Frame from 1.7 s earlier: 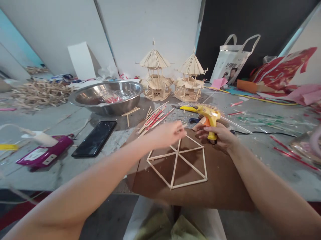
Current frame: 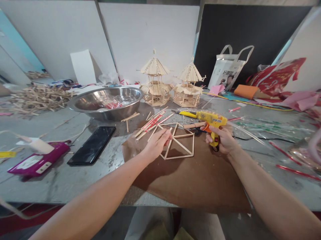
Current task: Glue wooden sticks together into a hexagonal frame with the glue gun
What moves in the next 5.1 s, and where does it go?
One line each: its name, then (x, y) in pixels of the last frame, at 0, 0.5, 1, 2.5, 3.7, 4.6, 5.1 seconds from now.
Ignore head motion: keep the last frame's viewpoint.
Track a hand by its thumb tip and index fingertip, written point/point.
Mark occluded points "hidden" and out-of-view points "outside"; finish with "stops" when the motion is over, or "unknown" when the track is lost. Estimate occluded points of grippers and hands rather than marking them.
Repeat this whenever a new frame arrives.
yellow hot glue gun: (212, 122) (210, 122) (210, 123) (206, 128) (204, 130) (201, 133) (200, 135)
left hand: (172, 133)/(171, 141) (170, 133)/(170, 136) (174, 139)/(171, 145) (172, 135)/(170, 138) (174, 138)/(173, 140) (165, 129)/(164, 131) (161, 127)/(162, 129)
right hand: (210, 128)/(206, 126) (208, 129)/(204, 127) (208, 128)/(204, 127) (207, 131)/(201, 133) (205, 133)/(204, 138) (202, 136)/(202, 142) (200, 140)/(200, 144)

